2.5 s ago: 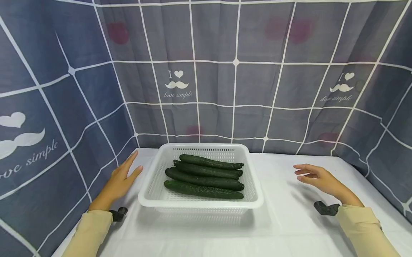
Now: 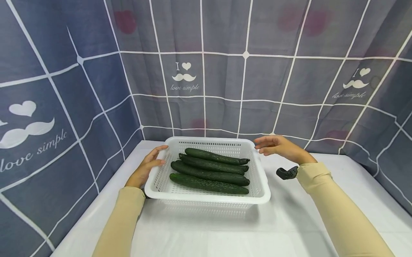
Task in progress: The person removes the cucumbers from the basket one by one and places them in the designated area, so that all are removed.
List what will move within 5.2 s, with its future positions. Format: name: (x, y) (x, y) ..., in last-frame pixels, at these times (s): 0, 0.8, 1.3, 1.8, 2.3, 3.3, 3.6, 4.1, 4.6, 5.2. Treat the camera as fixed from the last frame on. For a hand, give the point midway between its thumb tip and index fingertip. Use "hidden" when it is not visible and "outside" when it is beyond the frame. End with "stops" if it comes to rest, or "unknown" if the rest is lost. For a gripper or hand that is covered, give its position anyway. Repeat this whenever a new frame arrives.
dark green cucumber: (216, 158) (216, 158) (216, 158) (216, 158) (216, 158) (216, 158) (216, 157) (214, 153) (213, 152) (213, 146)
right hand: (258, 148) (245, 143) (234, 143) (225, 144) (221, 148) (219, 157) (217, 159) (215, 156) (213, 152) (212, 147)

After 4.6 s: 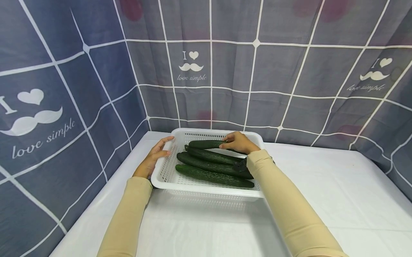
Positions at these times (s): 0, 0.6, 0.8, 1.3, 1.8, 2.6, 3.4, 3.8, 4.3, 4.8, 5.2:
dark green cucumber: (220, 144) (219, 139) (219, 137) (220, 135) (227, 132) (243, 133) (267, 141) (276, 143) (285, 143) (295, 145) (302, 147)
right hand: (219, 144) (218, 139) (217, 137) (221, 135) (231, 133) (252, 134) (278, 142) (288, 144) (298, 145) (306, 146) (312, 148)

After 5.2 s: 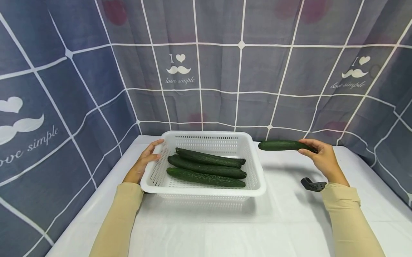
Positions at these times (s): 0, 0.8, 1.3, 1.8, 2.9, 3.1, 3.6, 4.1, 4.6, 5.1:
dark green cucumber: (290, 145) (283, 155) (285, 158) (286, 163) (282, 163) stops
right hand: (299, 146) (290, 155) (286, 159) (286, 163) (284, 156) (281, 155) (274, 154) (267, 157) (256, 153) (243, 150)

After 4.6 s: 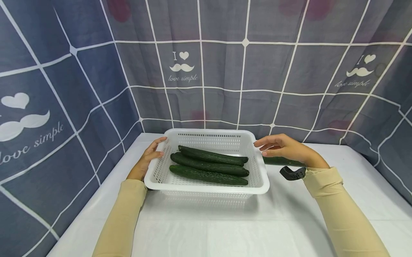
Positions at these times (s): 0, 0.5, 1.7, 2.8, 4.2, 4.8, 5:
right hand: (259, 151) (247, 148) (225, 144) (212, 151) (214, 157) (211, 153) (211, 150)

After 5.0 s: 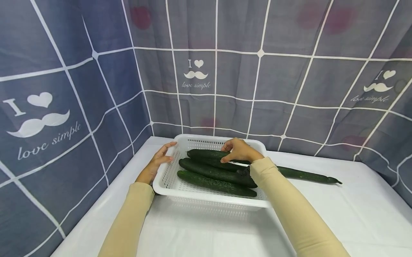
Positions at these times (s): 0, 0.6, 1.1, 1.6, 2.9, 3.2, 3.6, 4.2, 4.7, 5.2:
dark green cucumber: (219, 155) (219, 149) (226, 148) (245, 152) (285, 161) (292, 162) (299, 163) (305, 164) (305, 170) (303, 175)
right hand: (220, 158) (223, 152) (235, 151) (256, 155) (293, 164) (299, 165) (307, 165) (313, 167) (313, 173) (310, 179)

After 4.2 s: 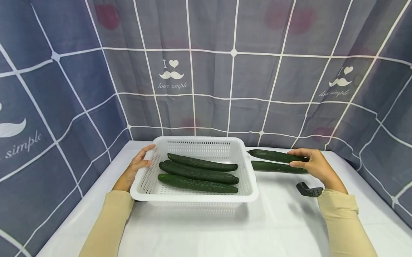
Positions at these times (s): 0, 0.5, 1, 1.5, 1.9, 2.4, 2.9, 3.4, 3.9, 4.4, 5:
dark green cucumber: (281, 157) (282, 162) (281, 168) (279, 172) (279, 173) (279, 173) (279, 174) (279, 174) (275, 174) stops
right hand: (289, 160) (290, 165) (287, 171) (284, 175) (283, 176) (283, 176) (284, 176) (284, 176) (283, 174) (278, 161) (264, 158)

